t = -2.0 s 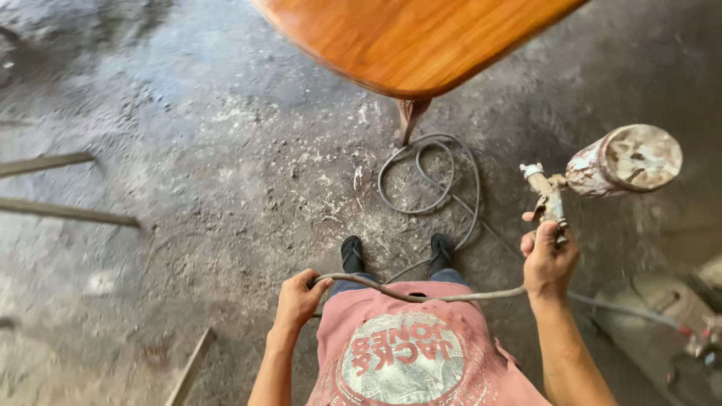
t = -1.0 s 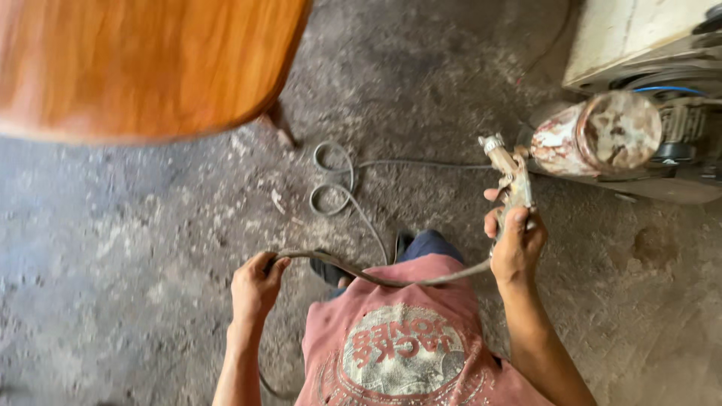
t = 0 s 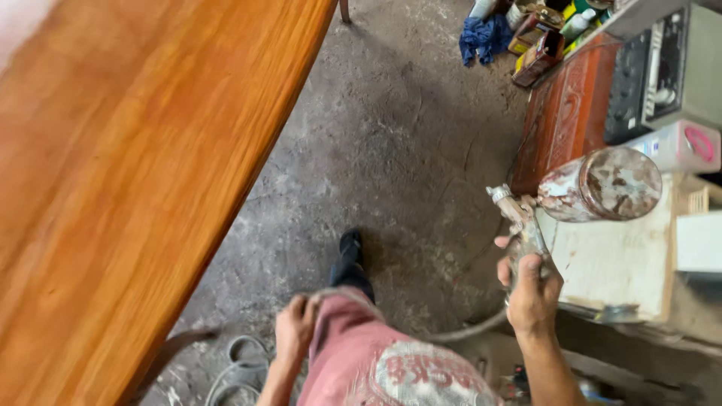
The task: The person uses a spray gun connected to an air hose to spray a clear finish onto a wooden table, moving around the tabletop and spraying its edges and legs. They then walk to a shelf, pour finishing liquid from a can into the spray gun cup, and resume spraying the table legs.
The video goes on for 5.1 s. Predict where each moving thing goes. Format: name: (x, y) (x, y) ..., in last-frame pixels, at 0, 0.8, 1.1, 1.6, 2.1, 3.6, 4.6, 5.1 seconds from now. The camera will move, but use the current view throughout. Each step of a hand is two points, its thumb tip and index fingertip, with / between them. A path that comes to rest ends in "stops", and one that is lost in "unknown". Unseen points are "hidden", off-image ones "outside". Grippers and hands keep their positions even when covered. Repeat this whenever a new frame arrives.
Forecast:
paint spray gun with metal cup: (556, 198) outside outside outside outside outside outside outside
long grey air hose: (355, 297) (407, 124) (441, 84) (432, 11) outside outside outside outside
left hand: (314, 292)/(307, 304) (376, 117)/(366, 127) (419, 82)/(409, 91) (412, 7)/(405, 10) outside outside outside outside
right hand: (539, 258)/(515, 236) (491, 8)/(471, 22) outside outside outside outside outside outside

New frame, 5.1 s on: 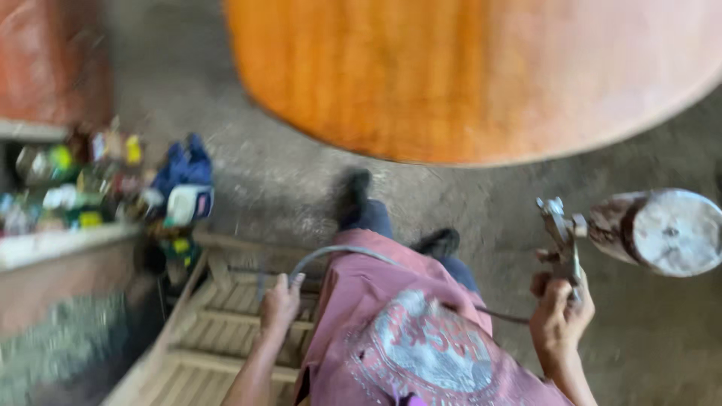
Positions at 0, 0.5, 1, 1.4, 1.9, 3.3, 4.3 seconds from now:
paint spray gun with metal cup: (609, 229) (484, 220) (460, 221) (458, 197) (441, 157) (350, 117) (391, 128)
long grey air hose: (344, 248) (357, 273) (353, 259) (379, 253) (369, 265) (358, 252) (349, 253)
left hand: (300, 272)/(288, 281) (349, 276)/(342, 274) (422, 250)/(414, 241) (534, 278)/(516, 261) (478, 209)/(480, 218) (416, 172)/(407, 166) (411, 169)/(409, 165)
right hand: (563, 274)/(549, 252) (479, 283)/(490, 258) (488, 244)/(476, 223) (481, 222)/(473, 206) (456, 187)/(456, 182) (371, 142)/(379, 125) (392, 161)/(390, 140)

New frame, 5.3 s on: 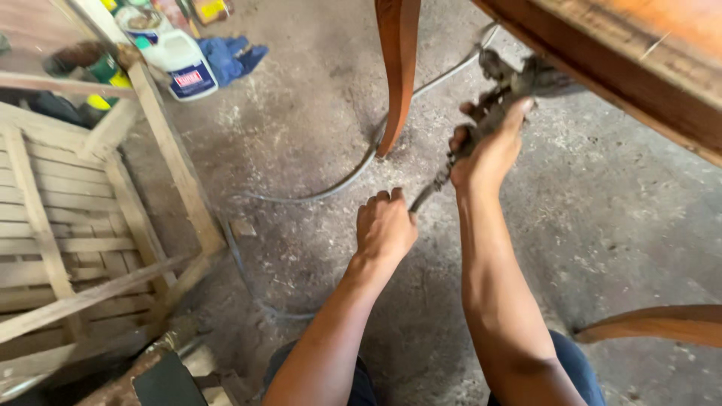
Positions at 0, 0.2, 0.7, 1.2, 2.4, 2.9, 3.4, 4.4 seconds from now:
paint spray gun with metal cup: (521, 86) (500, 71) (463, 142) (436, 165) outside outside (477, 181) outside
long grey air hose: (310, 197) (300, 198) (273, 196) (260, 193) (261, 363) (231, 344) (200, 354) (212, 340)
left hand: (410, 214)/(396, 197) (396, 215)/(385, 202) (387, 226)/(375, 213) (381, 236)/(372, 224) outside outside outside/(337, 405) outside
right hand: (530, 102)/(485, 106) (511, 90)/(465, 98) (472, 136)/(439, 150) (428, 151)/(410, 165) outside outside (418, 205)/(436, 198) outside

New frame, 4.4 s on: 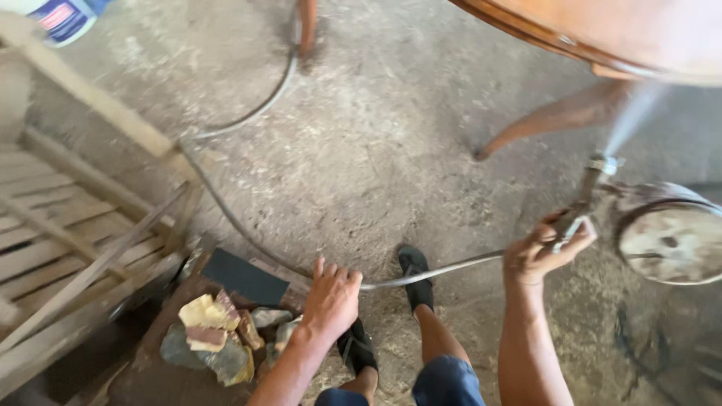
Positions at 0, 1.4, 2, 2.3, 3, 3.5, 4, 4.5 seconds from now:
paint spray gun with metal cup: (634, 220) hidden outside outside (572, 223) (526, 192) (481, 186) (520, 187)
long grey air hose: (243, 231) (193, 218) (230, 207) (266, 217) (267, 221) (298, 209) (297, 212) (298, 220)
left hand: (348, 288)/(354, 279) (302, 252)/(295, 242) (322, 324)/(332, 318) (345, 327)/(351, 320) (349, 329)/(356, 318) (395, 309)/(396, 299) (403, 289)/(401, 281) (392, 299)/(393, 289)
right hand: (558, 229)/(573, 215) outside (718, 216)/(669, 229) outside (533, 247)/(551, 248) (509, 217)/(536, 211) (470, 208)/(488, 206) (498, 212)/(515, 209)

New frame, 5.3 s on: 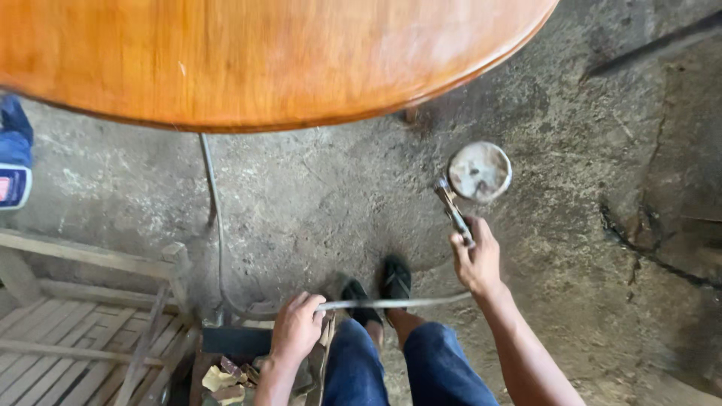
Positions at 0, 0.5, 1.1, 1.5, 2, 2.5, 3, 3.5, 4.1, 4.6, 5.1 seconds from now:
paint spray gun with metal cup: (469, 184) (474, 213) (389, 198) hidden hidden hidden (468, 205) (652, 188) (685, 97) (522, 114) (481, 118)
long grey air hose: (222, 282) (221, 240) (309, 236) (319, 235) (316, 235) (319, 230) (321, 232) (358, 239) (406, 247) (400, 240) (407, 231)
left hand: (322, 312)/(322, 301) (298, 277)/(300, 271) (281, 251)/(285, 239) (294, 244)/(298, 241) (296, 247)/(301, 236) (296, 242)/(300, 234) (281, 248)/(286, 237) (317, 253)/(318, 238) (377, 256)/(377, 243) (372, 249)/(371, 241) (385, 244)/(383, 234)
right hand: (453, 231)/(463, 218) (439, 239)/(458, 217) (353, 186)/(373, 178) (345, 152)/(363, 146) (331, 156)/(349, 150) (345, 144)/(364, 139) (406, 236)/(413, 208) (591, 237)/(544, 210) (678, 168)/(612, 196) (524, 138)/(497, 153) (477, 125)/(461, 145)

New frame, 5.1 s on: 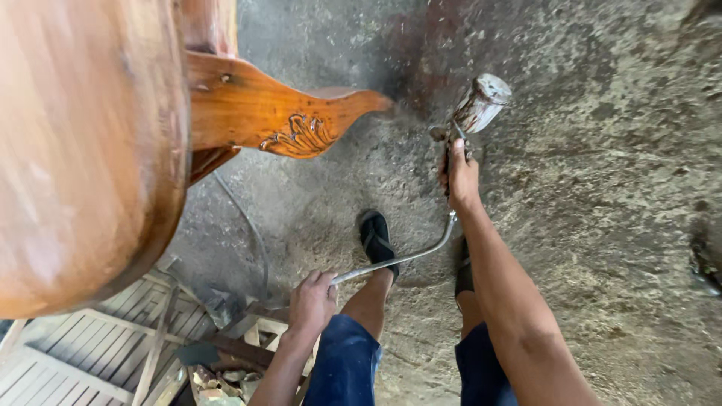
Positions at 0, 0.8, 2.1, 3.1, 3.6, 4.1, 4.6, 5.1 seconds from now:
paint spray gun with metal cup: (470, 117) hidden outside outside outside outside outside outside
long grey air hose: (367, 270) (295, 401) outside outside outside outside outside outside
left hand: (334, 288)/(335, 275) outside/(243, 400) outside outside outside outside outside outside
right hand: (461, 131)/(442, 158) outside outside outside outside outside outside outside

